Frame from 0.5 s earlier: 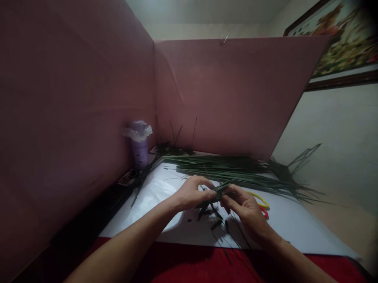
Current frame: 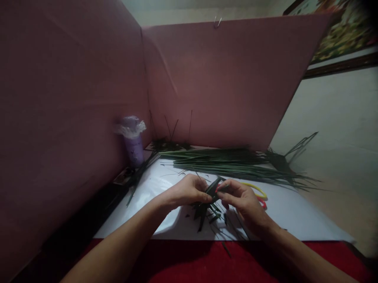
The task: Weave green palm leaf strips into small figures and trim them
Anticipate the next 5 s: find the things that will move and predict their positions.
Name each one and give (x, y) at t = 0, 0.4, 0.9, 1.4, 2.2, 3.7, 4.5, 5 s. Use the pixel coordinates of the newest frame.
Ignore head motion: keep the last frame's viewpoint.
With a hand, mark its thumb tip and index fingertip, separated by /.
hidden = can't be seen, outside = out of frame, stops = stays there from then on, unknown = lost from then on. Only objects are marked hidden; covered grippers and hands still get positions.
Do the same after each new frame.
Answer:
woven green palm leaf figure: (206, 201) (206, 204) (201, 200) (199, 197) (191, 190) (188, 200) (188, 201) (189, 203)
small red scissors: (219, 191) (219, 191) (219, 191) (224, 197) (230, 204) (233, 211) (231, 214) (230, 216)
left hand: (214, 201)/(210, 199) (213, 202)/(210, 202) (207, 197)/(205, 198) (208, 193)/(204, 192) (200, 186)/(196, 187) (201, 199)/(196, 198) (199, 200)/(198, 199) (202, 202)/(198, 201)
right hand: (218, 193)/(220, 191) (218, 194)/(220, 192) (228, 179)/(228, 183) (231, 199)/(225, 200) (232, 210)/(225, 203) (233, 215)/(227, 211) (232, 218)/(226, 213) (229, 221)/(224, 216)

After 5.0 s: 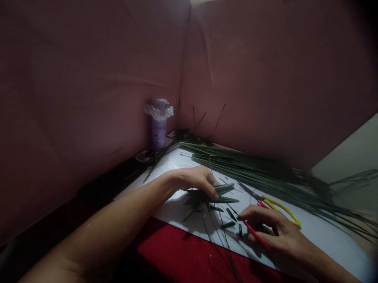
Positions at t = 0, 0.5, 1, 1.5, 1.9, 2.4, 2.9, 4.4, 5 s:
woven green palm leaf figure: (204, 197) (204, 195) (205, 198) (205, 198) (206, 200) (206, 200) (206, 198) (224, 215) (221, 215)
small red scissors: (249, 227) (249, 226) (248, 228) (247, 228) (247, 228) (245, 226) (249, 227) (253, 202) (254, 205)
left hand: (219, 201)/(215, 198) (217, 196)/(216, 195) (217, 197)/(216, 194) (218, 197)/(216, 195) (219, 198)/(218, 196) (219, 199)/(219, 197) (218, 195)/(217, 194) (236, 208)/(231, 206) (232, 210)/(231, 208)
right hand: (246, 232)/(240, 224) (247, 229)/(242, 223) (246, 233)/(241, 225) (245, 232)/(242, 226) (245, 231)/(240, 226) (243, 232)/(240, 227) (247, 234)/(243, 228) (246, 204)/(247, 193) (247, 202)/(249, 194)

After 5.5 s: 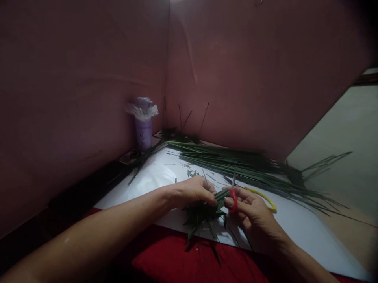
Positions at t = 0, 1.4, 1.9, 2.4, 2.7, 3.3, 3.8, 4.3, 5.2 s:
woven green palm leaf figure: (205, 211) (194, 193) (195, 200) stops
small red scissors: (233, 197) (245, 211) (242, 221) (239, 223) (240, 223) (238, 223) stops
left hand: (215, 206)/(214, 202) (205, 189)/(201, 187) (206, 199)/(205, 195) (207, 201)/(205, 197) (207, 201)/(205, 197) (206, 201)/(205, 198) (206, 201)/(204, 197) (206, 201)/(204, 197) (203, 201)/(206, 200)
right hand: (226, 198)/(225, 189) (244, 221)/(237, 214) (240, 231)/(231, 219) (238, 233)/(234, 228) (239, 231)/(233, 227) (237, 232)/(230, 225) (237, 232)/(231, 228) (235, 234)/(230, 229) (234, 234)/(230, 230)

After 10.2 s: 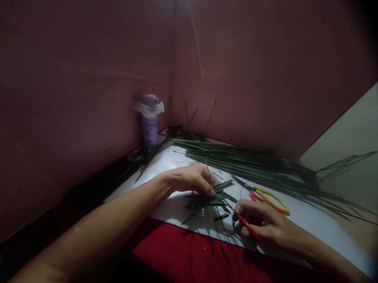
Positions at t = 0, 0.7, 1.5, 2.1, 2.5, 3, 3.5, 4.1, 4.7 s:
woven green palm leaf figure: (206, 200) (211, 197) (215, 202) (217, 205) (216, 202) (218, 203) (216, 206) (217, 210) (218, 212)
small red scissors: (242, 220) (244, 185) (238, 182) (242, 188) (239, 191) (246, 205) hidden hidden hidden
left hand: (213, 197)/(219, 194) (222, 190)/(220, 189) (222, 193)/(223, 193) (225, 197)/(223, 195) (222, 192)/(220, 189) (225, 193)/(222, 190) (226, 197)/(228, 196) (224, 204)/(225, 199) (224, 207)/(225, 200)
right hand: (238, 229)/(244, 228) (234, 183)/(236, 180) (229, 181)/(232, 174) (231, 189)/(230, 178) (243, 192)/(239, 192) (236, 188)/(232, 194) (230, 194)/(233, 196) (231, 196)/(232, 196) (230, 198)/(233, 198)

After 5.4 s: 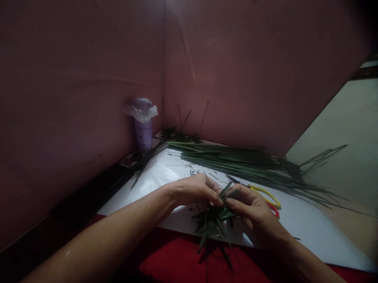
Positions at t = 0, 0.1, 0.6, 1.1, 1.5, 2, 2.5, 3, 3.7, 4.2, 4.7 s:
left hand: (223, 206)/(220, 201) (222, 207)/(220, 201) (221, 210)/(224, 205) (221, 211)/(221, 204) (220, 205)/(221, 200) (219, 203)/(222, 198) (216, 207)/(220, 203) (217, 213)/(220, 207) (219, 210)/(220, 202) (218, 203)/(219, 199) (221, 203)/(220, 198)
right hand: (229, 200)/(229, 200) (228, 200)/(229, 200) (227, 204)/(227, 201) (227, 205)/(227, 202) (228, 199)/(227, 198) (225, 198)/(221, 201) (223, 201)/(222, 206) (223, 205)/(224, 210) (222, 202)/(222, 207) (224, 198)/(226, 205) (224, 198)/(225, 203)

